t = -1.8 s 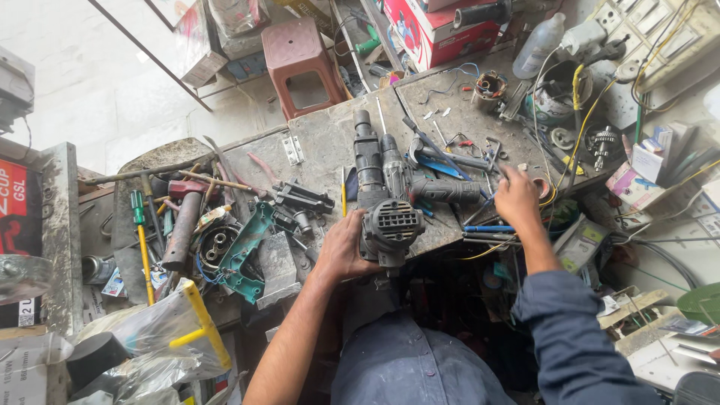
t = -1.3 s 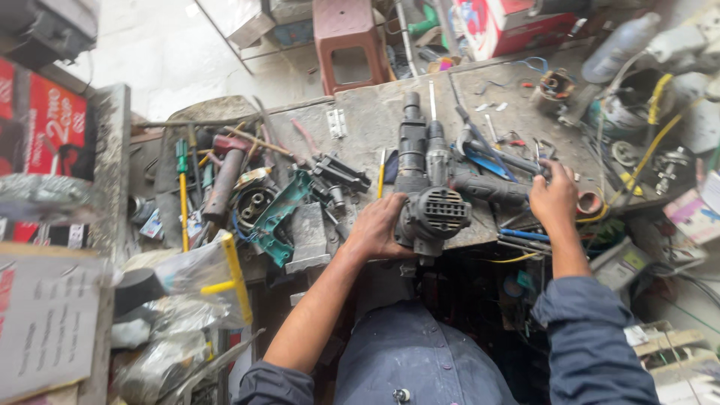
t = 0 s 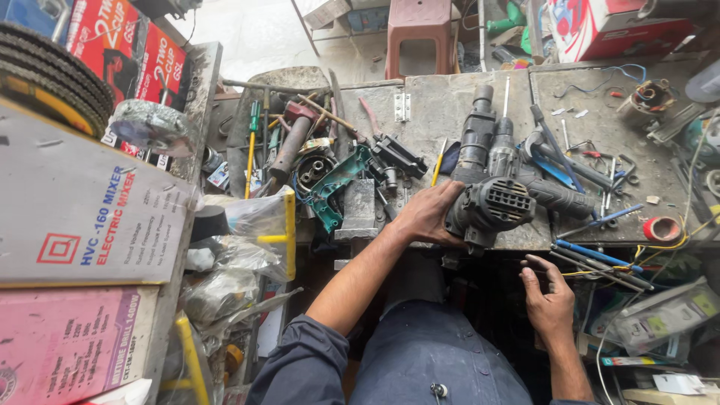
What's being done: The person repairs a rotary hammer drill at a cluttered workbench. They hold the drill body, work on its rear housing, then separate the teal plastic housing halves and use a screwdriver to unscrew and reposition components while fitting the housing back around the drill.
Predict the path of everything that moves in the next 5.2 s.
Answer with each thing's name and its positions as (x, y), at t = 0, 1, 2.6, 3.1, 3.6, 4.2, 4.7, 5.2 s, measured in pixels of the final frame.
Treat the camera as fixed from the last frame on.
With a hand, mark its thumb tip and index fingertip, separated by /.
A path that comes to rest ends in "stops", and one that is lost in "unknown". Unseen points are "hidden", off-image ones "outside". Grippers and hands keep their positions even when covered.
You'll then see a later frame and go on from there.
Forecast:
dark gray rotary hammer drill body: (481, 186) (484, 183) (461, 214) hidden hidden hidden hidden hidden
left hand: (466, 246)/(464, 185) (464, 248)/(465, 186) (470, 249)/(439, 222) unknown
right hand: (524, 269)/(528, 256) (521, 295)/(526, 282) (504, 401)/(513, 391) outside outside outside outside outside

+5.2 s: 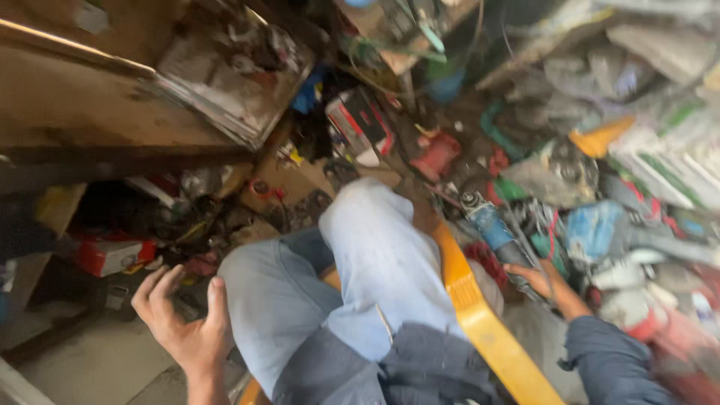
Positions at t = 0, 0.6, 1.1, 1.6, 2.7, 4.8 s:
blue and black angle grinder: (497, 236) (558, 295) (542, 289) (536, 285) hidden hidden
green tile cutter with metal base plate: (551, 177) (551, 177) (551, 177) (543, 174) (540, 279) hidden
left hand: (216, 279)/(180, 270) (212, 275)/(182, 269) (228, 276)/(199, 272) (213, 295)/(183, 293) (218, 261)/(191, 251) unknown
right hand: (499, 260)/(504, 262) (546, 323)/(557, 331) (536, 313)/(546, 306) (524, 167)/(534, 146) (525, 267)/(544, 267) outside

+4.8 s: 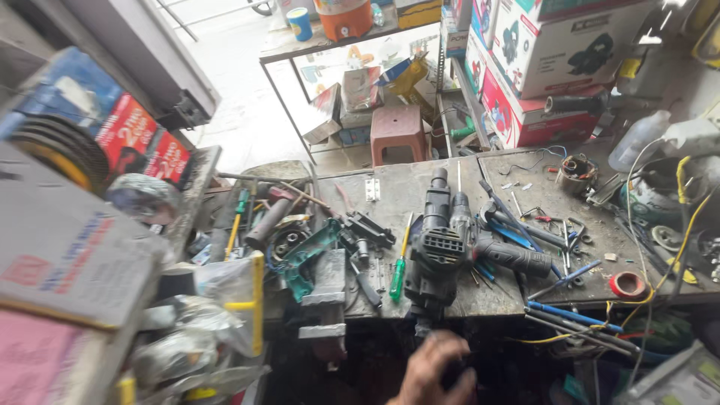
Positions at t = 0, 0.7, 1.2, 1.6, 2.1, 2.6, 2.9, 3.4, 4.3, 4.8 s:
dark gray rotary hammer drill body: (435, 247) (435, 247) (435, 247) (435, 247) (435, 247) (435, 247) (435, 247) (435, 247) (446, 234) (446, 252)
gray electric drill with screwdriver bit: (486, 245) (486, 245) (486, 245) (486, 245) (486, 245) (477, 240) (496, 221) (548, 233) (552, 226) (552, 226)
teal handle housing half with black grip: (454, 369) (477, 248) (483, 272) (365, 237) (336, 231) (340, 238) stops
left hand: (465, 359)/(455, 328) (442, 292)/(431, 262) (419, 278)/(429, 268) (313, 244)/(329, 234) (341, 287)/(333, 253) (339, 300)/(337, 274) (341, 300)/(341, 279) (421, 307)/(398, 258) (488, 296)/(480, 237) (513, 326)/(525, 271)
right hand: (535, 382)/(555, 373) (444, 287)/(460, 258) (408, 316)/(434, 276) (521, 314)/(545, 296) (495, 272)/(500, 234) (486, 269)/(492, 236) (513, 253)/(515, 218) (561, 255)/(557, 222) (533, 275)/(515, 260) (548, 296)/(518, 278)

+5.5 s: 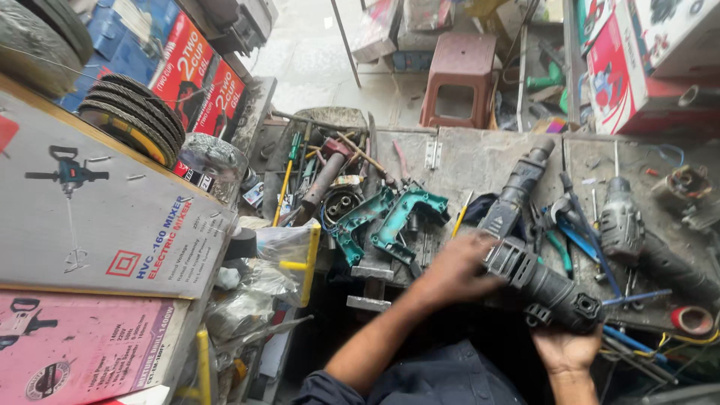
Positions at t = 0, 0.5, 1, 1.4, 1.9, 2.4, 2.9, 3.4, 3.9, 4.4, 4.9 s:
dark gray rotary hammer drill body: (518, 250) (508, 254) (508, 247) (507, 248) (503, 253) stops
teal handle housing half with open ribbed interior: (358, 218) (358, 218) (380, 197) (388, 175) (476, 323) (467, 357) (470, 352) (469, 353) (476, 347) stops
small black handle mount piece: hidden hidden hidden hidden (438, 277) (443, 307) (445, 304) (448, 301) (451, 295) stops
left hand: (503, 282)/(501, 241) (409, 198)/(406, 178) (376, 195)/(378, 189) (374, 190)/(372, 157) (458, 297)/(441, 270) (440, 317)/(443, 315) (439, 304)/(446, 311) (441, 300)/(445, 306) (444, 292)/(447, 296) (446, 292)/(457, 289) (448, 293)/(460, 291)
right hand: (601, 303)/(570, 279) (604, 309)/(563, 285) (598, 320)/(559, 300) (593, 328)/(546, 311) (553, 343)/(515, 322) (511, 355)/(507, 348) (506, 343)/(503, 339) (509, 350)/(505, 347) (520, 336)/(515, 332) stops

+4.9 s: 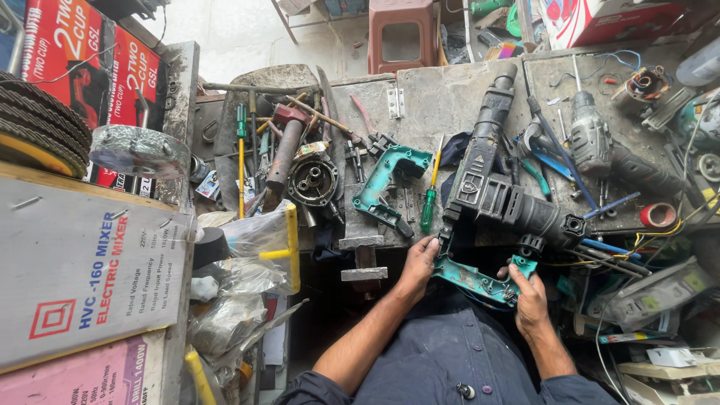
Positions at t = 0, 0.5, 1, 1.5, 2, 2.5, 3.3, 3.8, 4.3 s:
left hand: (437, 238)/(447, 234) (443, 255)/(434, 238) (442, 248)/(433, 249) (441, 249)/(434, 245) (439, 249)/(432, 246) (439, 250)/(431, 248) (440, 250)/(432, 248) (438, 250)/(432, 246) (437, 252)/(427, 241)
right hand: (513, 264)/(507, 260) (514, 268)/(509, 264) (510, 267)/(506, 262) (501, 264)/(497, 264) (500, 267)/(498, 264) (500, 265)/(499, 264) (499, 266)/(500, 265) (497, 264)/(496, 264) (494, 266)/(493, 265)

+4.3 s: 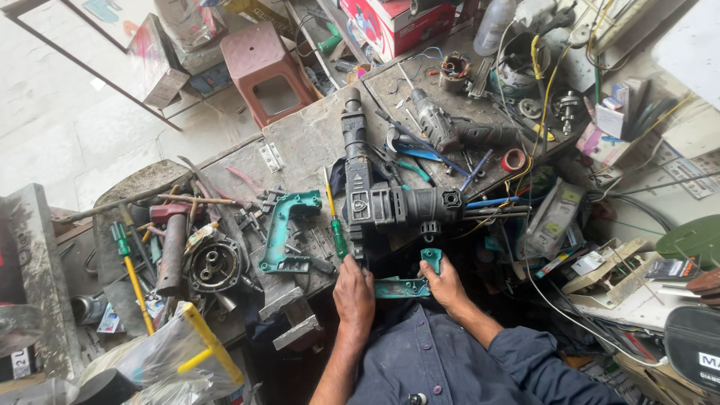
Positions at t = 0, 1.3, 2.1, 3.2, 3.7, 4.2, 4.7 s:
small black handle mount piece: (360, 256) (362, 263) (362, 259) (364, 267) (349, 287) (350, 274) (355, 256)
left hand: (367, 270)/(353, 264) (366, 276)/(360, 276) (360, 281)/(354, 261) (372, 280)/(360, 273) (353, 287)/(355, 276) (361, 274)/(347, 265) (358, 261)/(345, 251)
right hand: (419, 258)/(419, 256) (423, 265)/(424, 262) (425, 262)/(427, 260) (426, 261)/(427, 260) (426, 251)/(427, 256) (432, 256)/(432, 258) (437, 260)/(436, 261)

